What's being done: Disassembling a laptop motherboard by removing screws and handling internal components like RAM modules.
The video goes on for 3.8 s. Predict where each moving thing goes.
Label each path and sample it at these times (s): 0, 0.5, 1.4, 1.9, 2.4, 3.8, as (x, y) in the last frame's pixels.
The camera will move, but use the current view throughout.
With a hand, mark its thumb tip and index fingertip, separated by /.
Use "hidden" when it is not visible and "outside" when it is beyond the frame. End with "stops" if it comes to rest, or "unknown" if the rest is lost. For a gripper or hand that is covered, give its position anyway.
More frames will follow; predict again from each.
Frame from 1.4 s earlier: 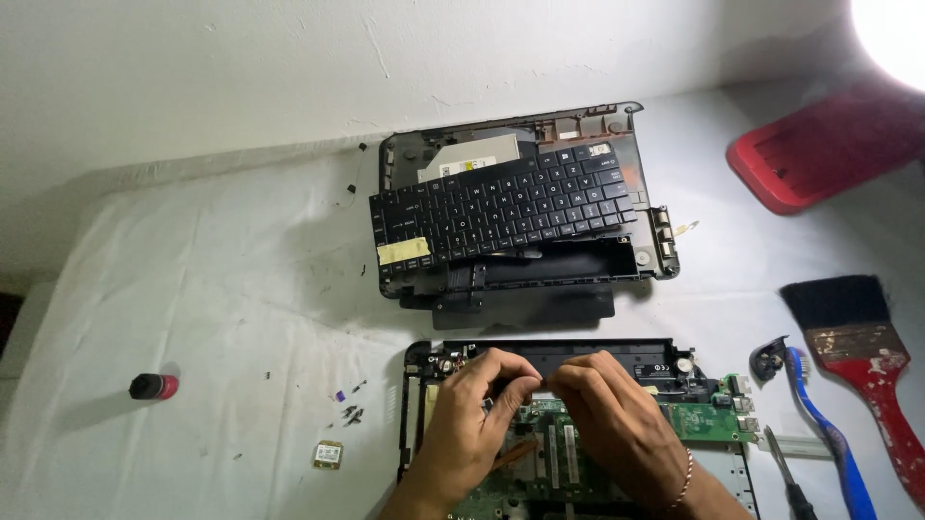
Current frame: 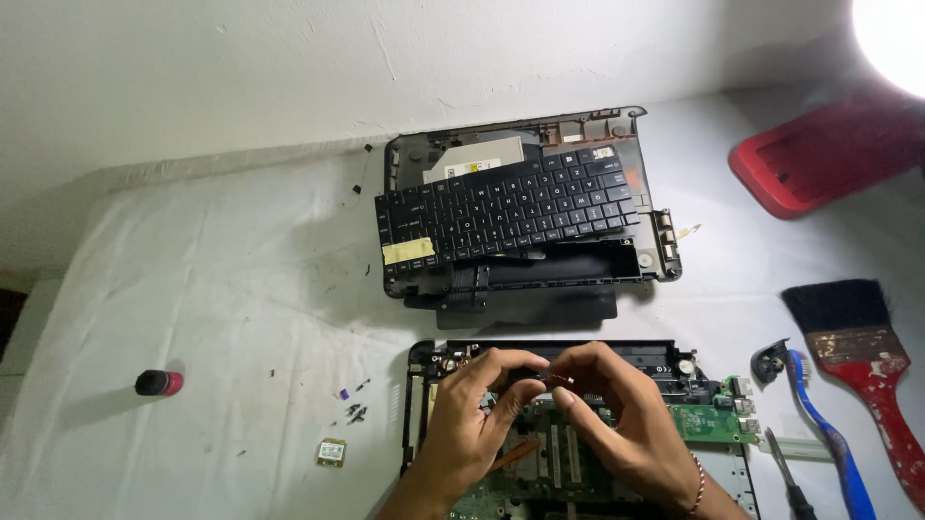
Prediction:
left hand: (537, 385)/(544, 363) (554, 404)/(548, 364) (542, 390)/(545, 381) (530, 374)/(545, 372) (540, 378)/(546, 381) (538, 380)/(535, 376)
right hand: (556, 389)/(546, 377) (560, 381)/(557, 384) (562, 380)/(567, 385) (560, 381)/(564, 383) (559, 380)/(565, 380) (550, 386)/(544, 365)

